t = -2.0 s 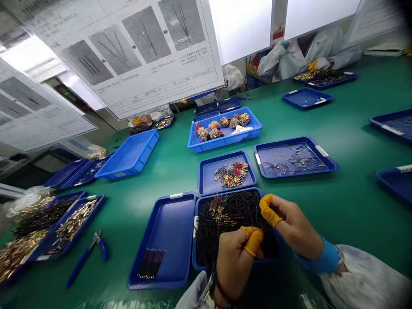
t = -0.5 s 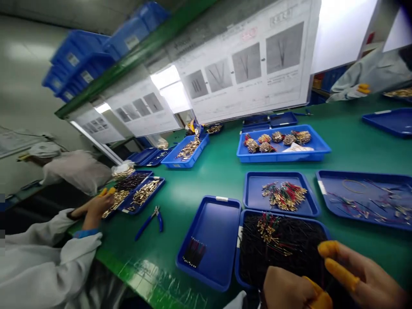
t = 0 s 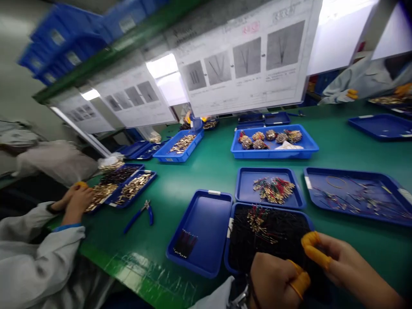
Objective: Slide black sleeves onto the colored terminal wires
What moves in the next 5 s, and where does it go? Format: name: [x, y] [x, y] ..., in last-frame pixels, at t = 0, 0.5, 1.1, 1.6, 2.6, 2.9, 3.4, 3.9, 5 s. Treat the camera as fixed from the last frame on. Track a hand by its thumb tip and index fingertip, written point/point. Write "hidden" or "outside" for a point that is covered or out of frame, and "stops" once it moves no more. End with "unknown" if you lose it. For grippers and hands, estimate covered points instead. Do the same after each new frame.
thin colored terminal wires: hidden hidden hidden hidden [290, 238] [292, 241] [290, 240] [285, 238] [297, 249]
black sleeve: hidden hidden hidden hidden [303, 220] [305, 221] [303, 223] [300, 224] [304, 240]
left hand: [308, 278]/[295, 297] [289, 254]/[290, 274] [270, 242]/[280, 235] [274, 242]/[279, 238] [282, 251]/[287, 251] [284, 253]/[288, 256] [283, 251]/[288, 254] [281, 250]/[284, 262] [285, 257]/[287, 275]
right hand: [303, 252]/[305, 257] [353, 234]/[351, 229] [309, 267]/[310, 267] [309, 267]/[305, 266] [305, 222]/[301, 217] [309, 223]/[307, 218] [306, 226]/[304, 219] [303, 226]/[301, 222] [306, 225]/[300, 222]

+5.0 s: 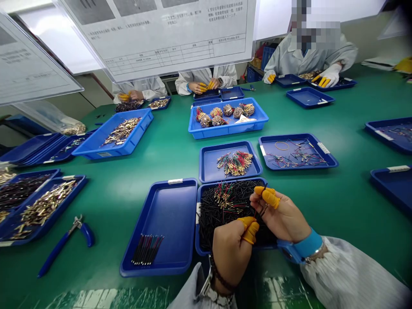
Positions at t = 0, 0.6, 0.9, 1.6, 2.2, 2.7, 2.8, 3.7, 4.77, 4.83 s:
thin colored terminal wires: [259, 215] [259, 218] [252, 212] hidden hidden hidden hidden hidden [165, 258] [168, 252]
black sleeve: [265, 204] [263, 211] [254, 202] hidden hidden hidden hidden hidden [148, 267] [155, 261]
left hand: [251, 225]/[253, 240] [249, 228]/[249, 245] [248, 224]/[250, 238] [246, 222]/[248, 228] [254, 228]/[251, 233] [251, 226]/[247, 248] [251, 225]/[247, 248] [248, 227]/[248, 248] [151, 261]/[148, 251] [149, 256]/[144, 242]
right hand: [266, 192]/[260, 189] [262, 196]/[256, 194] [263, 196]/[251, 199] [249, 213]/[254, 217] [252, 214]/[245, 210] [251, 218]/[249, 221] [248, 218]/[246, 220] [252, 218]/[247, 220] [274, 194]/[267, 190] [273, 194]/[266, 190]

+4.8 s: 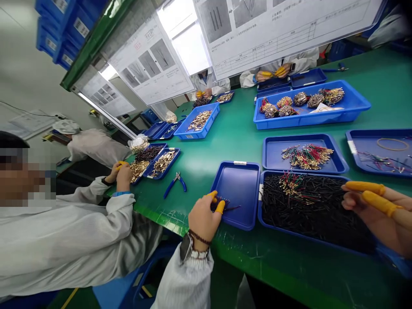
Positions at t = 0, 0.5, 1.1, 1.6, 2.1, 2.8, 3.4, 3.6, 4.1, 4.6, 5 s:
left hand: [222, 205]/[218, 194] [234, 207]/[232, 209] [222, 204]/[224, 190] [288, 182]/[281, 179] [289, 203]/[282, 200] [284, 188]/[289, 193] [317, 180]/[316, 178] [315, 186]/[317, 186] [307, 196]/[315, 194] [321, 196]/[316, 206] [340, 202]/[344, 222]
right hand: [364, 191]/[352, 185] [361, 198]/[349, 187] [356, 197]/[345, 189] [354, 192]/[343, 187] [354, 192]/[341, 188] [327, 199]/[318, 187] [339, 188]/[332, 187] [344, 185]/[338, 183] [337, 202]/[332, 201] [355, 190]/[350, 183] [353, 193]/[353, 193]

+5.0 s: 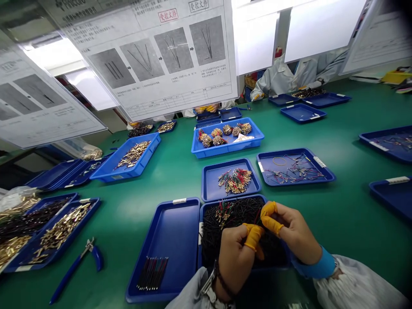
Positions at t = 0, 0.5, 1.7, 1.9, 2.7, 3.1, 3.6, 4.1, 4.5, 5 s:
thin colored terminal wires: [258, 219] [260, 216] [257, 220] [257, 221] [260, 227] [263, 230] [252, 236] [250, 234] stops
black sleeve: hidden hidden hidden hidden hidden hidden hidden hidden [247, 218] [259, 198]
left hand: [258, 231]/[264, 251] [258, 231]/[265, 251] [256, 235]/[266, 248] [258, 235]/[267, 248] [259, 242]/[253, 269] [258, 245]/[251, 265] [240, 223]/[243, 215] [230, 226]/[240, 218] [236, 226]/[241, 220] [245, 229]/[247, 224]
right hand: [263, 221]/[263, 221] [266, 216]/[267, 215] [262, 219]/[264, 222] [263, 218]/[266, 217] [284, 203]/[282, 199] [267, 216]/[271, 218] [255, 217]/[253, 212] [256, 221]/[253, 222] [252, 217]/[250, 218] [259, 202]/[259, 201]

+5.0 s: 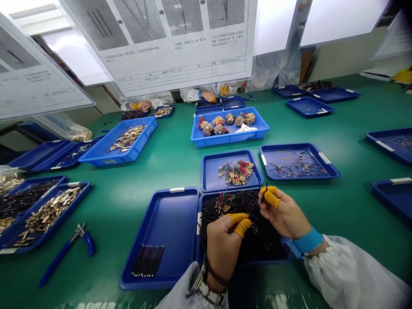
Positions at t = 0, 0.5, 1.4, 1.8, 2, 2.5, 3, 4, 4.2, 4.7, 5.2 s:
black sleeve: [265, 191] [269, 190] [268, 192] [266, 192] [267, 192] [266, 193] [257, 203] [260, 197] [260, 198] [256, 206] [252, 214]
left hand: [247, 221]/[249, 217] [249, 222]/[251, 217] [251, 224]/[254, 221] [249, 222]/[252, 219] [250, 224]/[253, 220] [251, 225]/[255, 223] [249, 223]/[252, 220] [251, 224]/[255, 225] [252, 226]/[255, 224] [252, 227]/[257, 227] [251, 223]/[252, 218]
right hand: [265, 195]/[264, 194] [269, 193]/[267, 191] [268, 195]/[267, 192] [265, 199]/[265, 193] [266, 198]/[266, 193] [266, 197]/[266, 193] [261, 201]/[260, 199] [264, 200]/[262, 196] [262, 200]/[260, 196] [256, 204]/[254, 202] [255, 213]/[256, 214]

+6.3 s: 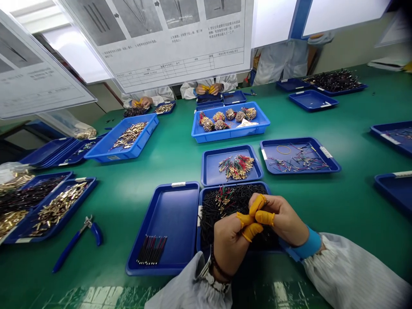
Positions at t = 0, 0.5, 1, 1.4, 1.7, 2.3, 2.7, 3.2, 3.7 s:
left hand: [262, 225]/[255, 230] [250, 226]/[250, 240] [254, 227]/[250, 238] [236, 232]/[234, 244] [163, 265]/[165, 267] [167, 257]/[155, 221] [156, 252]/[143, 226] [153, 249]/[142, 228] [159, 244]/[148, 223]
right hand: [254, 217]/[254, 217] [255, 211]/[246, 216] [253, 215]/[249, 219] [257, 213]/[250, 206] [265, 200]/[258, 200] [263, 202]/[257, 201] [269, 210]/[268, 212] [265, 226]/[268, 229] [264, 226]/[267, 229]

